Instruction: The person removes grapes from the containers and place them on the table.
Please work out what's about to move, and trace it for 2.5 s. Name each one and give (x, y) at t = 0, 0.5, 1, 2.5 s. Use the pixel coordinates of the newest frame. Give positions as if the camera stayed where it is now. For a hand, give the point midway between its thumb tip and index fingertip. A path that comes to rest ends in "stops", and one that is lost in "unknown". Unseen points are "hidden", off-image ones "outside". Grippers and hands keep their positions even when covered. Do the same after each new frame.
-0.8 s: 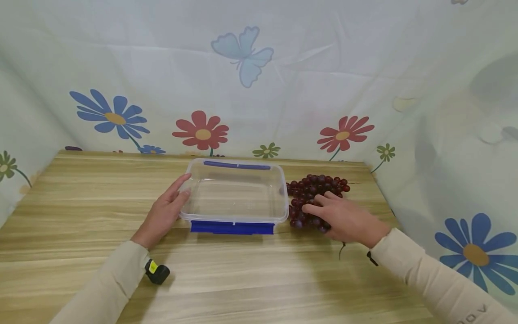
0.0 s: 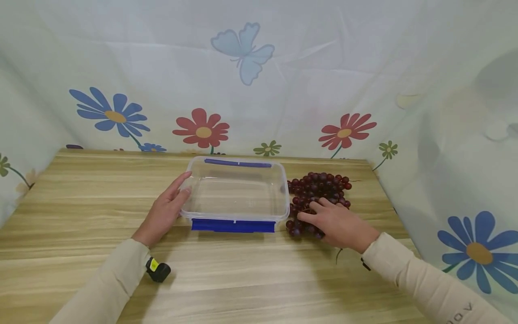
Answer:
bunch of dark red grapes: (308, 229) (309, 233) (311, 236) (315, 237)
right hand: (302, 226) (303, 228) (305, 227) (319, 225)

